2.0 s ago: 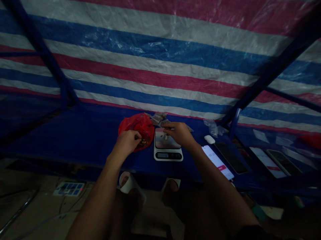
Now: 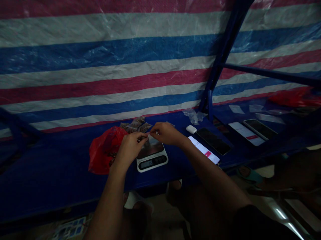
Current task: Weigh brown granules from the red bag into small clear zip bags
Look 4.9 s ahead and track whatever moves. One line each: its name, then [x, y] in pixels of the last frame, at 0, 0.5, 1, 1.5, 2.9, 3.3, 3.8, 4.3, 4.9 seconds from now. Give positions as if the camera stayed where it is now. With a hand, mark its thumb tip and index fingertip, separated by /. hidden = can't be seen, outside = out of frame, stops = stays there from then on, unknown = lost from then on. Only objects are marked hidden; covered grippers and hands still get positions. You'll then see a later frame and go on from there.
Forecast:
red plastic bag of granules: [106, 149] [106, 149] [106, 149] [106, 149] [106, 149] [106, 149] [106, 149] [106, 149] [98, 153]
left hand: [148, 139]/[150, 137] [145, 137]/[147, 131] [131, 149]/[134, 144] [125, 155]/[125, 153] [129, 149]/[130, 148] [133, 141]/[133, 140] [137, 135]/[140, 136] [113, 148]/[115, 148] [110, 165]/[113, 160]
right hand: [153, 134]/[150, 135] [149, 135]/[146, 136] [141, 140]/[138, 139] [134, 142]/[136, 143] [146, 135]/[145, 137] [149, 133]/[148, 134] [152, 131]/[150, 132] [140, 137]/[137, 138] [115, 160]/[114, 158]

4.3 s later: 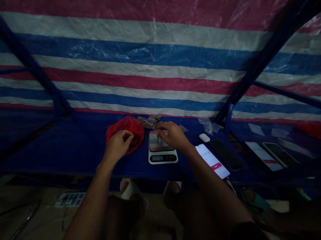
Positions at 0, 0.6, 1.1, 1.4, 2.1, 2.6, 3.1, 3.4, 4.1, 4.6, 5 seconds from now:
left hand: [132, 135]/[133, 136] [125, 150]/[128, 146] [132, 143]/[135, 141] [136, 146]/[137, 146] [148, 133]/[149, 133] [162, 133]/[165, 134] [162, 134]/[166, 133] [161, 132]/[164, 130] [142, 132]/[143, 131] [130, 139]/[132, 137] [127, 137]/[130, 136]
right hand: [158, 131]/[155, 131] [130, 146]/[130, 144] [172, 123]/[165, 120] [178, 130]/[175, 128] [174, 130]/[173, 131] [175, 129]/[174, 131] [175, 129]/[173, 130] [175, 129]/[172, 130] [162, 131]/[160, 132] [155, 124]/[154, 125] [149, 128]/[145, 127]

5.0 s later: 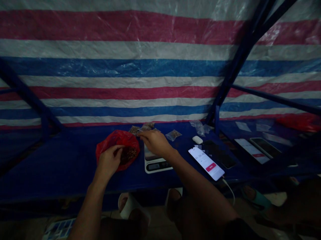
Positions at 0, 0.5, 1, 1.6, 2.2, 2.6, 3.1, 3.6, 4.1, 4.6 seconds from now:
small clear zip bag with granules: [174, 135] [173, 133] [153, 141] [137, 147] [145, 147] [146, 148] [146, 147] [143, 146] [134, 146] [150, 151]
left hand: [122, 148]/[125, 146] [124, 145]/[127, 144] [152, 149]/[139, 130] [144, 147]/[140, 140] [149, 150]/[146, 143] [151, 151]/[148, 143] [152, 149]/[149, 141] [149, 147]/[149, 140] [132, 136]/[140, 136] [142, 144]/[143, 142]
right hand: [143, 137]/[139, 136] [175, 135]/[173, 135] [156, 135]/[153, 132] [158, 134]/[155, 132] [155, 147]/[153, 140] [153, 149]/[147, 141] [152, 146]/[146, 137] [153, 145]/[147, 134] [158, 144]/[153, 136] [147, 140]/[146, 143]

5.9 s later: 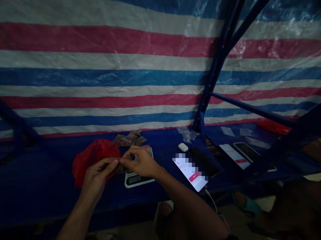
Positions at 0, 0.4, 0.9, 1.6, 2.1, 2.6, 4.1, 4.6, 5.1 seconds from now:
red plastic bag of granules: [94, 161] [94, 161] [98, 165] stops
small clear zip bag with granules: [121, 167] [140, 133] [149, 141] [148, 142] [150, 142] stops
left hand: [117, 163]/[116, 161] [84, 173]/[83, 168] [84, 167]/[76, 162] [80, 170]/[77, 167] unknown
right hand: [119, 162]/[122, 163] [144, 132]/[144, 134] [151, 136]/[151, 140] [149, 139]/[148, 141] [148, 141]/[148, 139] [149, 141]/[148, 139] [151, 140]/[148, 139] stops

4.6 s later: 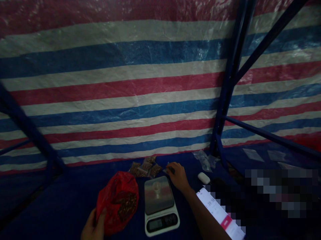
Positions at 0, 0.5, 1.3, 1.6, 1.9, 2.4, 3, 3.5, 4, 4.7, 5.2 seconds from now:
right hand: [169, 169]/[166, 168] [169, 169]/[166, 169] [169, 169]/[167, 168] [169, 169]/[167, 168] [169, 169]/[167, 168] [171, 165]/[169, 164] [171, 166]/[169, 165] [168, 173]/[166, 168] [169, 174]/[170, 163] stops

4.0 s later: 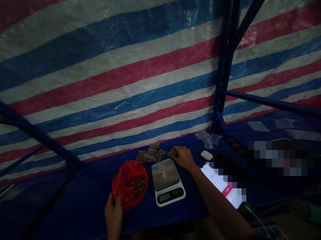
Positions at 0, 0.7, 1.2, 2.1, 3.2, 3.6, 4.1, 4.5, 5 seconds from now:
small clear zip bag with granules: [173, 153] [174, 152] [175, 151] [176, 150] [176, 150] [176, 150] [175, 150] [175, 150] [175, 146]
left hand: [120, 191]/[120, 190] [119, 191]/[119, 191] [120, 191]/[120, 190] [118, 192]/[119, 191] [118, 192]/[119, 191] [119, 192]/[120, 191] [119, 192]/[121, 192] [119, 192]/[120, 192] [122, 195]/[112, 191]
right hand: [173, 156]/[173, 146] [172, 155]/[174, 146] [173, 153]/[175, 146] [174, 152]/[176, 145] [175, 152]/[175, 146] [176, 152]/[175, 146] [175, 152]/[175, 145] [175, 153]/[175, 146] [172, 146]/[174, 144]

